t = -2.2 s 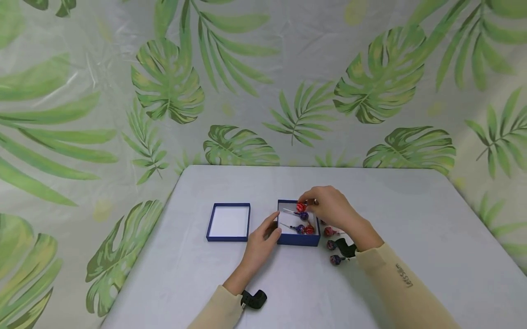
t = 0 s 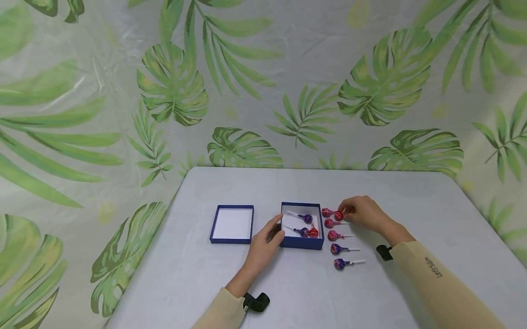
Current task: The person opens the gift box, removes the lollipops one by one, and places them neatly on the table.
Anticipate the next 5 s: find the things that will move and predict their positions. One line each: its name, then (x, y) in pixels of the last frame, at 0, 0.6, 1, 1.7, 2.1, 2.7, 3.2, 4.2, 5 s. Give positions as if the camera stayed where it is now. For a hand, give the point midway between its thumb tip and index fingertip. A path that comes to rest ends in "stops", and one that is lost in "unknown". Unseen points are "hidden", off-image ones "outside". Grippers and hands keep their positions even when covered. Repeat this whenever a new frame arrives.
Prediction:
right hand: (344, 213) (347, 215) (349, 214) (346, 210) (341, 208) (326, 207) (312, 209) (296, 224) (296, 220)

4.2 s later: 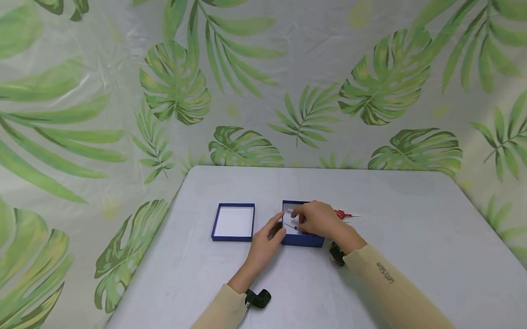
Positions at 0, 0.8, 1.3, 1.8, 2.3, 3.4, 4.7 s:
purple lollipop: hidden hidden (298, 227) (300, 223) (307, 215) (339, 215) (344, 225)
right hand: (297, 222) (297, 218) (303, 218) (306, 214) (315, 206) (348, 207) (359, 224)

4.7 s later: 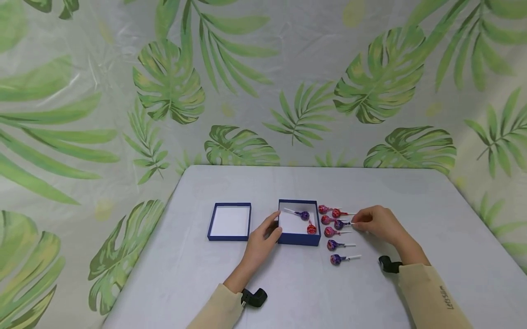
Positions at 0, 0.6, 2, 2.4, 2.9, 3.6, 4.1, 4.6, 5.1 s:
right hand: (355, 222) (356, 224) (356, 213) (346, 209) (325, 208) (307, 213) (304, 216) stops

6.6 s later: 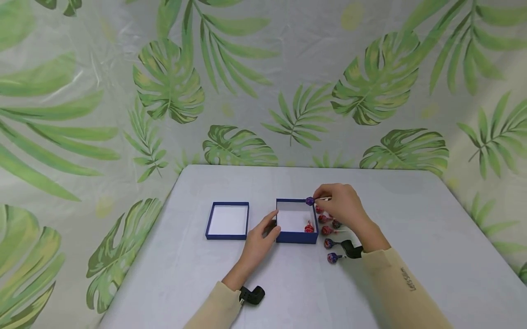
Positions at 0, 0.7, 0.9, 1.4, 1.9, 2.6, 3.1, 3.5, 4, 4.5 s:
purple lollipop: (310, 201) (329, 205) (332, 212) (338, 224) (340, 233) stops
right hand: (318, 199) (337, 204) (341, 210) (345, 222) (346, 229) (350, 233) stops

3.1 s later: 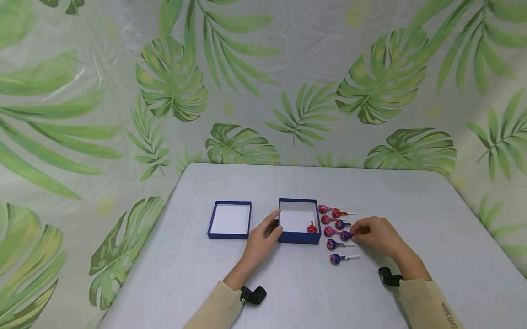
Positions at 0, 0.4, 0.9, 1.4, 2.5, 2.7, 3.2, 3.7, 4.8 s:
red lollipop: (312, 229) (312, 229) (312, 229) (312, 229) (312, 229) (312, 229) (312, 229) (312, 230) (311, 218)
right hand: (353, 236) (353, 236) (353, 236) (355, 236) (339, 219) (329, 217) (312, 218) (311, 228) (310, 223)

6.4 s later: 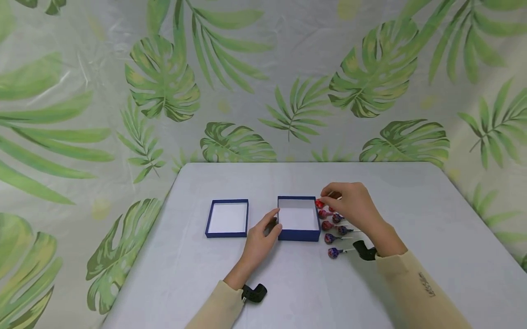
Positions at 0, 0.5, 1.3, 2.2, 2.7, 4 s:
red lollipop: (319, 203) (333, 209) (344, 227) (345, 244) stops
right hand: (324, 199) (337, 205) (349, 221) (350, 237) (353, 241) (356, 243)

